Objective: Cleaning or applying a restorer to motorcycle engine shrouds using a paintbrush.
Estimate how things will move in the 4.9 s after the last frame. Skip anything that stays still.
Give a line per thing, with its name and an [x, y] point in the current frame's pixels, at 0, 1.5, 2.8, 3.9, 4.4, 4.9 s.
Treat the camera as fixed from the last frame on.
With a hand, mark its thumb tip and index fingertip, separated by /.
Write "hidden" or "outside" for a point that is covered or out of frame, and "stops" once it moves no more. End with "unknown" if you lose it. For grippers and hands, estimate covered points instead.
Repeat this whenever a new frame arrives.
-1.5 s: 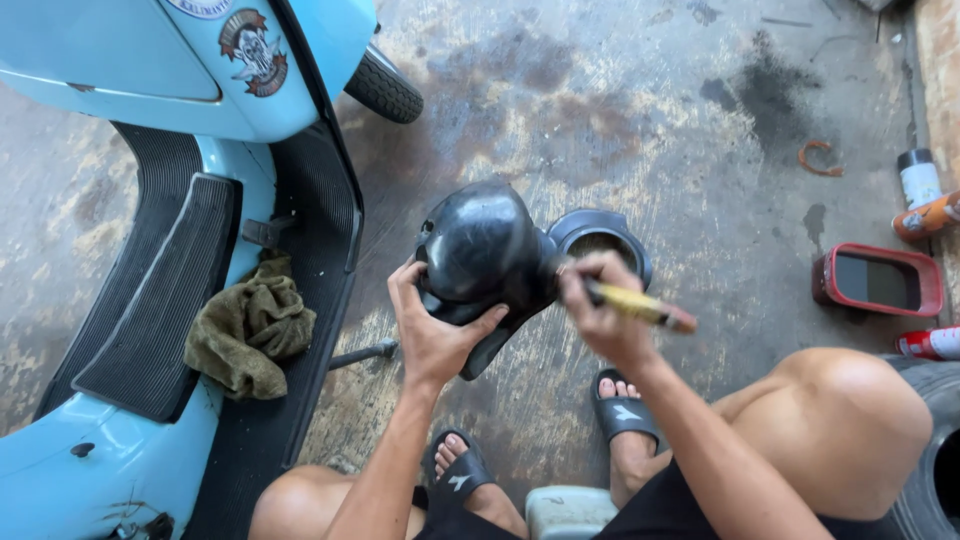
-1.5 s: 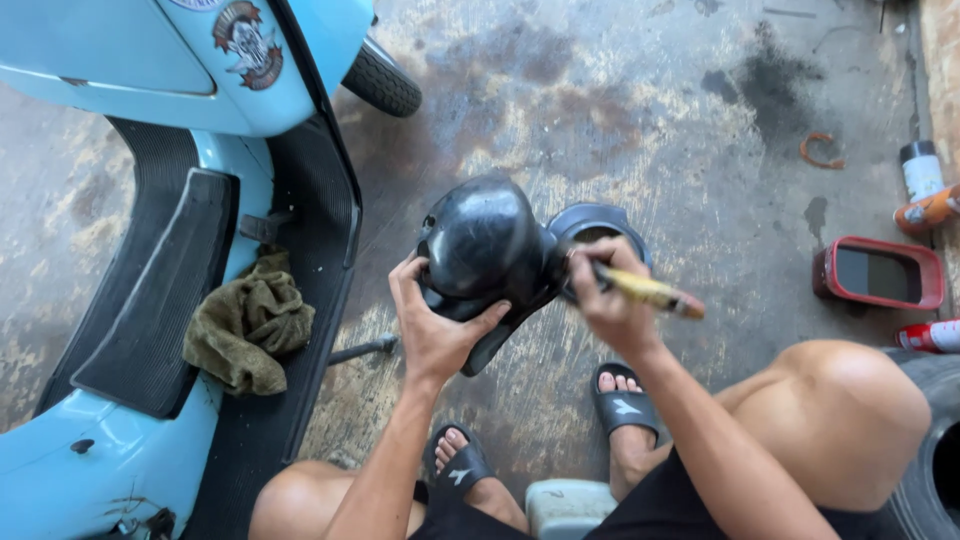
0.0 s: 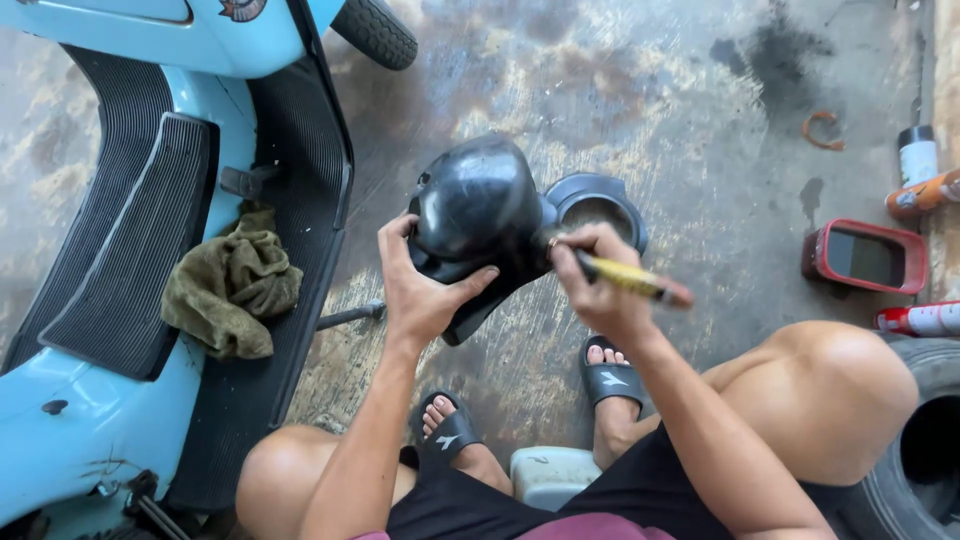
black domed engine shroud: [480, 222] [498, 225] [507, 232] [469, 215] [475, 225] [469, 220]
yellow-handled paintbrush: [612, 270] [670, 242] [615, 254] [543, 307] [531, 325] [613, 268]
left hand: [495, 278]/[422, 220] [511, 291]/[442, 240] [511, 284]/[486, 244] [481, 226]/[418, 212] [476, 243]/[420, 218] [471, 262]/[411, 215]
right hand: [554, 249]/[559, 243] [603, 222]/[614, 209] [571, 228]/[562, 223] [506, 296]/[500, 283] [504, 311]/[499, 301] [575, 244]/[579, 227]

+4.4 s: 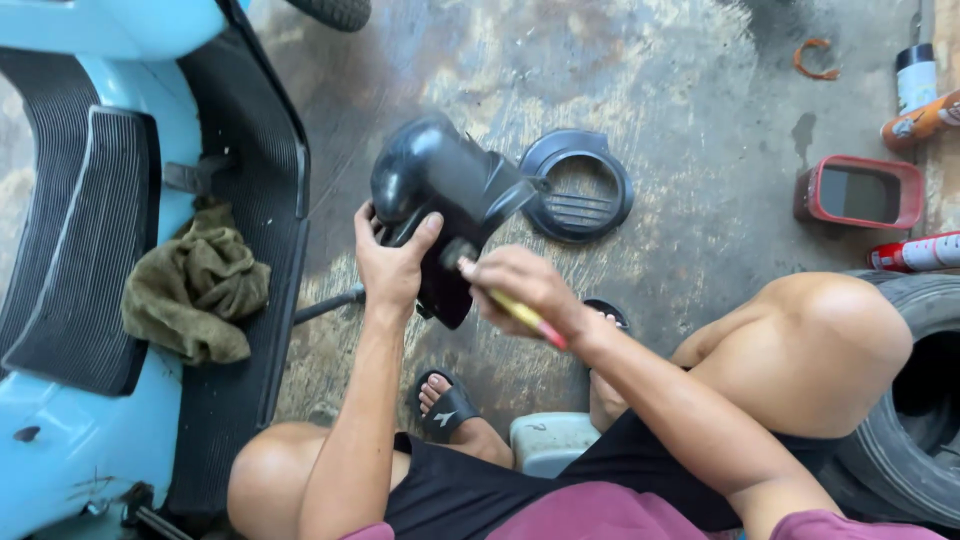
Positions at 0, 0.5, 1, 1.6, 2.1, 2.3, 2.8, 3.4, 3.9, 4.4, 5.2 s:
black domed engine shroud: [442, 198] [434, 193] [425, 195] [426, 196] [429, 188] [432, 184] [437, 187] [417, 195] [425, 187] [419, 185] [418, 174]
yellow-handled paintbrush: [506, 299] [587, 230] [604, 230] [597, 233] [597, 224] [564, 245] [556, 239] [661, 186] [600, 225] [600, 229] [696, 163]
left hand: [444, 218]/[384, 197] [439, 239]/[372, 194] [424, 243]/[361, 200] [425, 252]/[356, 205] [462, 252]/[364, 204] [465, 245]/[370, 202] [469, 252]/[385, 210] [446, 265]/[341, 210] [442, 251]/[353, 199] [436, 252]/[347, 199] [427, 225]/[352, 180]
right hand: [477, 287]/[470, 277] [545, 208]/[548, 190] [561, 210]/[564, 190] [558, 205]/[563, 193] [556, 203]/[558, 194] [522, 230]/[526, 220] [524, 223]/[528, 215] [630, 159]/[628, 157] [556, 206]/[563, 186] [562, 205]/[569, 186] [667, 131]/[666, 126]

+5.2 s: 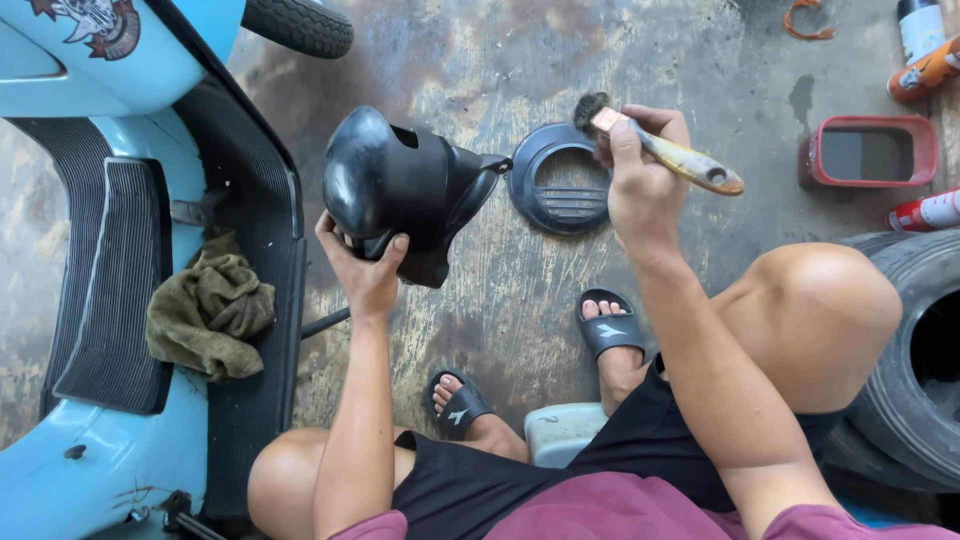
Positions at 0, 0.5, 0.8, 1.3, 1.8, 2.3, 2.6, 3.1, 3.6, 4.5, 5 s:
black domed engine shroud: [399, 189] [405, 201] [405, 199] [413, 197] [413, 190] [416, 199] [417, 198] [385, 193] [403, 206] stops
yellow-handled paintbrush: [660, 147] [637, 164] [629, 170] [634, 166] [631, 167] [616, 176] [602, 186] [541, 261] [537, 212] [524, 232] [529, 229]
left hand: [411, 236]/[339, 202] [385, 261]/[341, 199] [399, 263]/[333, 201] [429, 272]/[349, 215] [439, 262]/[364, 213] [438, 260]/[362, 217] [451, 255]/[366, 215] [448, 224]/[335, 204] [466, 244]/[359, 215] [460, 245]/[345, 211] [460, 254]/[363, 218]
right hand: [625, 119]/[626, 113] [590, 142]/[589, 131] [584, 150]/[581, 139] [593, 145]/[587, 131] [592, 144]/[586, 132] [582, 153]/[579, 137] [568, 160]/[570, 143] [498, 242]/[503, 219] [496, 204]/[489, 184] [483, 225]/[475, 211] [491, 225]/[483, 205]

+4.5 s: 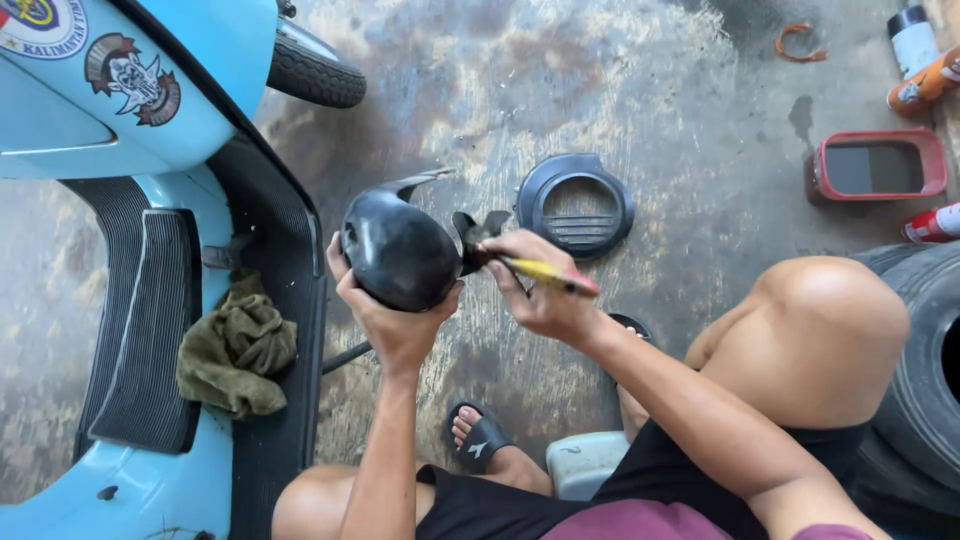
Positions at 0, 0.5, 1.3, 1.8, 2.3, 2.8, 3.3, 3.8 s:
black domed engine shroud: [408, 246] [412, 250] [443, 256] [418, 247] [435, 251] [413, 244] [416, 245] [406, 241]
yellow-handled paintbrush: [528, 267] [532, 264] [554, 251] [544, 283] [550, 253] [532, 293] [543, 251] [538, 289]
left hand: [467, 281]/[356, 253] [467, 289]/[373, 259] [494, 301]/[405, 260] [475, 290]/[383, 255] [489, 293]/[399, 254] [472, 279]/[367, 249] [479, 280]/[380, 252] [468, 277]/[367, 254]
right hand: [488, 262]/[480, 248] [496, 262]/[487, 243] [511, 240]/[504, 226] [505, 268]/[510, 251] [508, 241]/[508, 236] [493, 279]/[494, 272] [500, 239]/[505, 234] [493, 269]/[497, 264]

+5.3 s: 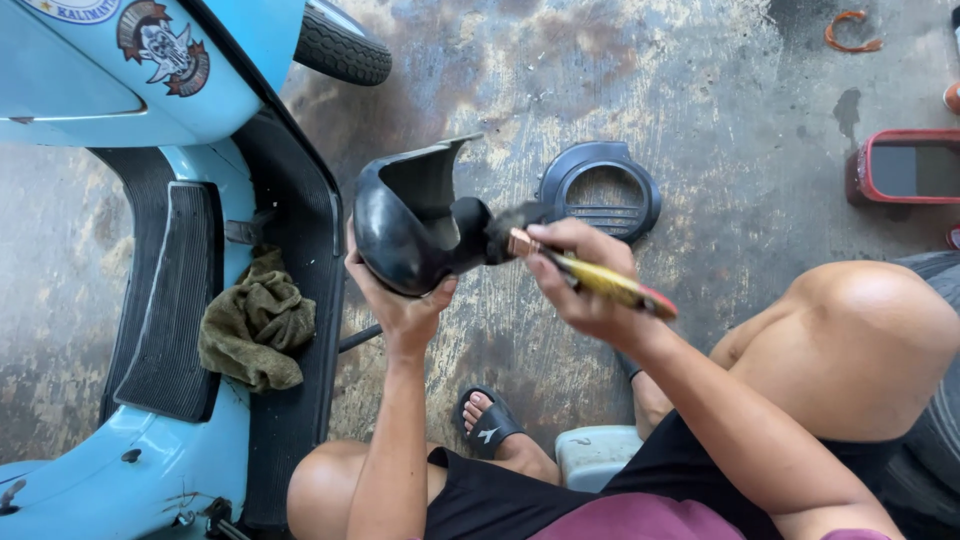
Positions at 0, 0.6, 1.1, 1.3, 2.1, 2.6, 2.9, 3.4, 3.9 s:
yellow-handled paintbrush: [582, 270] [590, 244] [643, 190] [600, 243] [646, 194] [659, 193] [661, 194] [662, 195] [620, 210]
left hand: [469, 275]/[368, 223] [473, 271]/[374, 223] [467, 275]/[354, 232] [466, 274]/[356, 233] [456, 294]/[353, 233] [454, 309]/[360, 234] [446, 310]/[357, 234] [461, 292]/[377, 228] [470, 260]/[387, 221]
right hand: [534, 252]/[528, 233] [539, 227]/[537, 214] [607, 163]/[608, 151] [544, 229]/[542, 213] [604, 167]/[606, 156] [619, 164]/[622, 153] [620, 166]/[623, 152] [620, 167]/[621, 156] [569, 194]/[576, 171]

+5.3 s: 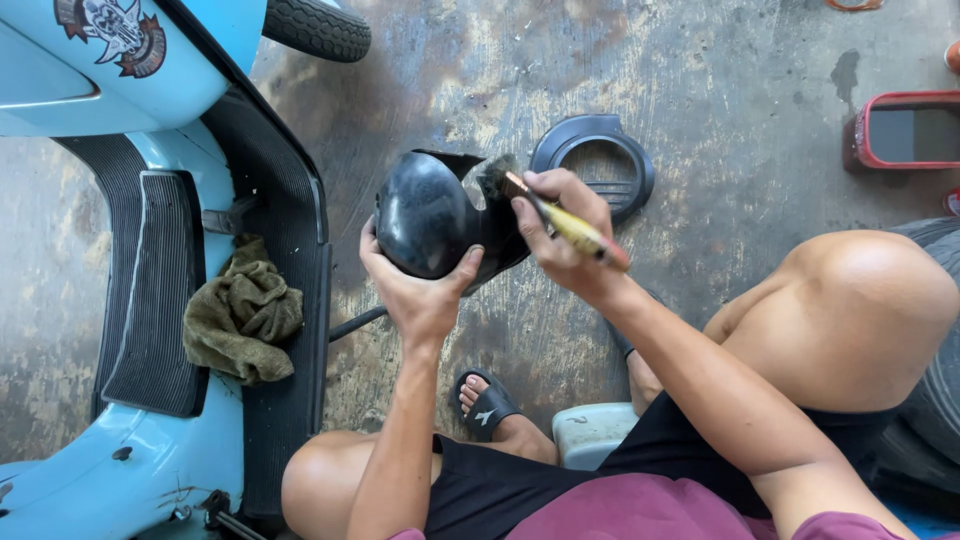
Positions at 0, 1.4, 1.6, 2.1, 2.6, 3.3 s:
black domed engine shroud: [437, 216] [406, 207] [405, 210] [406, 209] [411, 213] [446, 190]
yellow-handled paintbrush: [555, 216] [575, 242] [573, 241] [550, 238] [541, 261] [737, 129]
left hand: [489, 250]/[383, 218] [457, 228]/[354, 230] [449, 226]/[353, 230] [459, 225]/[359, 229] [469, 239]/[371, 240] [463, 177]/[410, 208]
right hand: [516, 201]/[525, 185] [531, 243]/[527, 237] [530, 244]/[527, 234] [500, 233]/[505, 223] [498, 248]/[503, 244] [701, 96]/[712, 87]

